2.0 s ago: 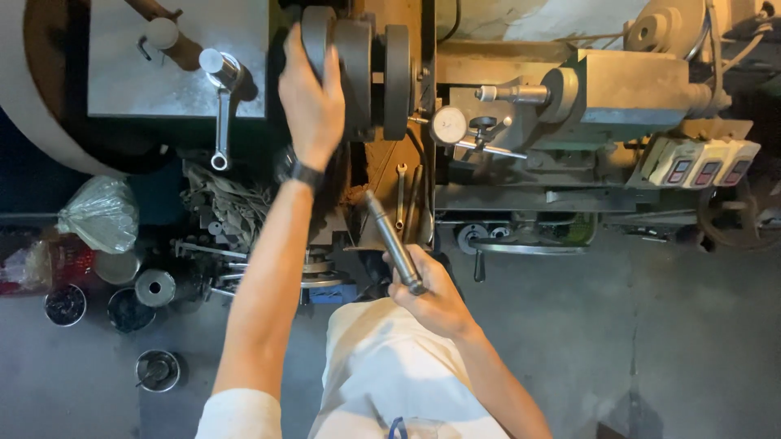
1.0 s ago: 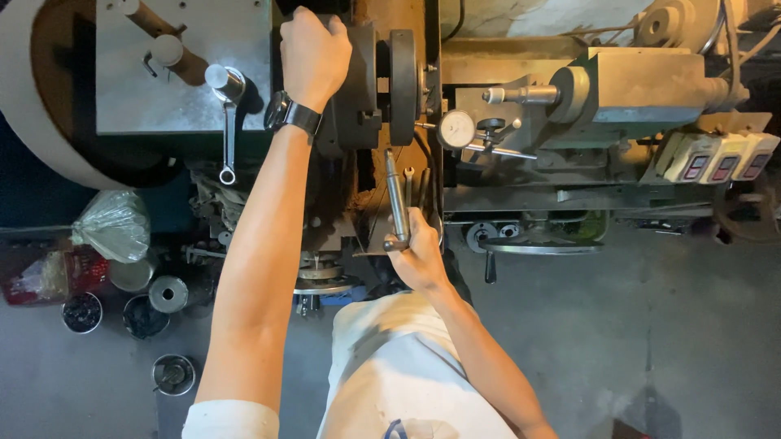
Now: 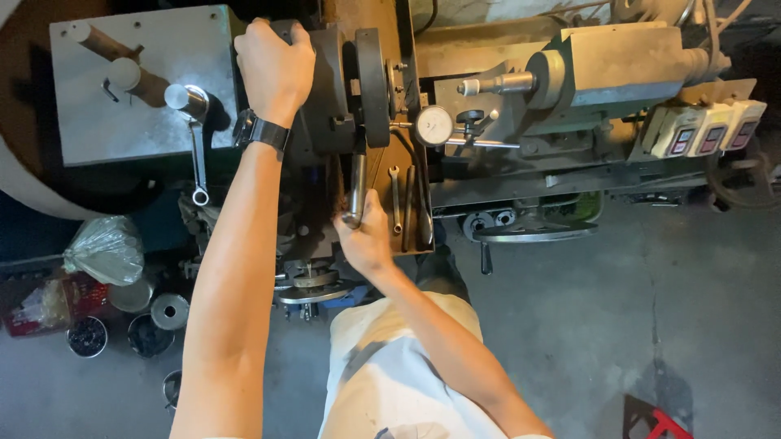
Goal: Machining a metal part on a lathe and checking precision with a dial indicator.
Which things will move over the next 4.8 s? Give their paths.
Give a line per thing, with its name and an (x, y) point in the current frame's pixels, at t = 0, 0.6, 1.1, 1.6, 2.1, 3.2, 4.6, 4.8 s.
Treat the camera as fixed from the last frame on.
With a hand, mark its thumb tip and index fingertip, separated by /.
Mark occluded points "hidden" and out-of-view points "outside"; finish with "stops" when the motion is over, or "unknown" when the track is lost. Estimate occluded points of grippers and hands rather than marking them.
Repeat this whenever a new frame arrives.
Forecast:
steel T-handle chuck key: (358, 189) (363, 189) (358, 192) (362, 192) (370, 196) (445, 215) (481, 185) (481, 181)
left hand: (297, 26)/(269, 26) (298, 23)/(268, 21) (299, 25)/(276, 29) (302, 25)/(277, 30) (303, 29)/(289, 43) (305, 80)/(271, 58) (325, 165)/(285, 141) (313, 59)/(285, 33)
right hand: (344, 219)/(353, 212) (347, 214)/(354, 211) (345, 213)/(353, 213) (349, 211)/(356, 211) (357, 220)/(364, 215) (441, 237)/(446, 211) (499, 181)/(498, 184) (501, 176)/(501, 181)

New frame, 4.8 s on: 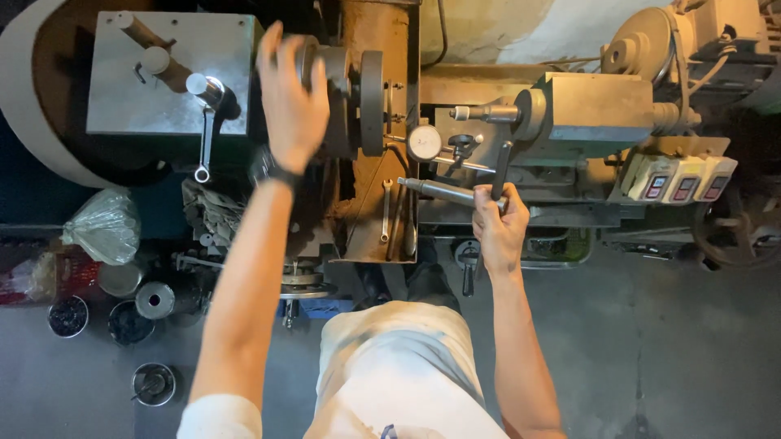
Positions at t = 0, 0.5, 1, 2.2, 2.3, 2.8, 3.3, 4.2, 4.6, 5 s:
steel T-handle chuck key: (461, 195) (463, 190) (465, 188) (460, 192) (458, 192) (411, 124) outside (325, 7) (297, 20) (332, 28)
round lathe chuck with metal disc workpiece: (334, 101) (329, 106) (325, 105) (330, 107) (330, 109) (326, 107) (275, 106) (275, 106) (275, 106) (319, 102)
left hand: (318, 68)/(294, 41) (307, 122)/(270, 97) (305, 73)/(283, 44) (309, 93)/(283, 64) (312, 65)/(285, 39) (294, 77)/(285, 62) outside (318, 13)/outside (176, 79)/(171, 47) (297, 80)/(274, 59)
right hand: (480, 192)/(480, 197) (483, 183)/(482, 189) (483, 181)/(483, 186) (480, 188)/(478, 190) (480, 186)/(478, 188) (419, 122)/(426, 121) outside (395, 24)/(395, 14) (293, 67)/(341, 5) (326, 20)/outside

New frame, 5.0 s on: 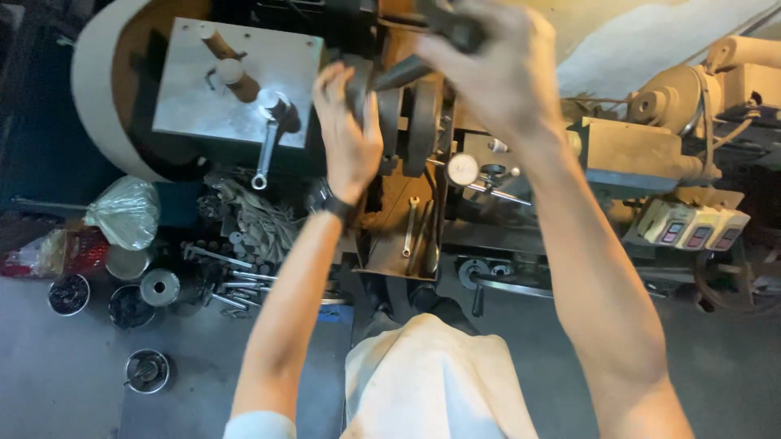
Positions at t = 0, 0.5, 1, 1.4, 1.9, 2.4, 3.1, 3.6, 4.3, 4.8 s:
steel T-handle chuck key: (427, 56) (540, 113) (512, 111) (493, 112) (405, 84) (366, 42) (342, 151) (350, 169) (476, 130) (456, 122)
left hand: (367, 95)/(348, 72) (363, 71)/(344, 59) (370, 121)/(342, 85) (371, 117)/(345, 85) (366, 160)/(335, 127) (344, 70)/(325, 43) (337, 164)/(311, 189) (362, 172)/(342, 196) (353, 69)/(330, 54) (360, 126)/(334, 92)
right hand: (424, 49)/(429, 28) (550, 110)/(548, 108) (522, 105)/(521, 104) (498, 110)/(504, 103) (399, 84)/(409, 70) (381, 62)/(353, 37) outside (401, 152)/(373, 130) (477, 120)/(486, 114) (459, 113)/(469, 111)

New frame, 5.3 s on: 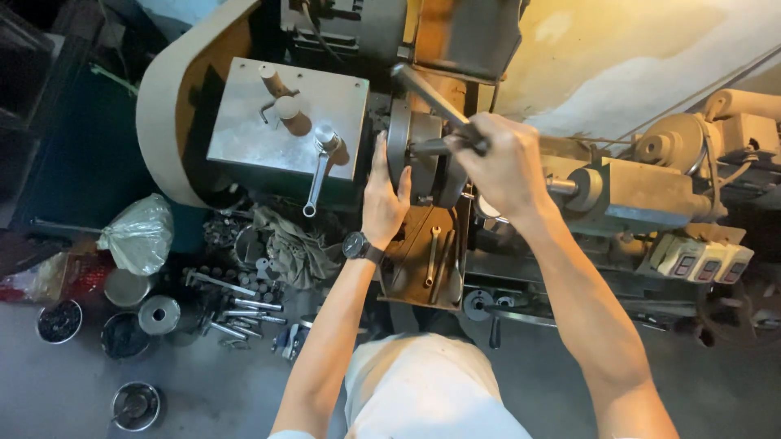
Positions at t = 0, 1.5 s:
steel T-handle chuck key: (451, 144) (429, 119)
left hand: (406, 170)/(380, 136) (428, 130)/(379, 98)
right hand: (450, 139)/(463, 139) (536, 132)/(591, 95)

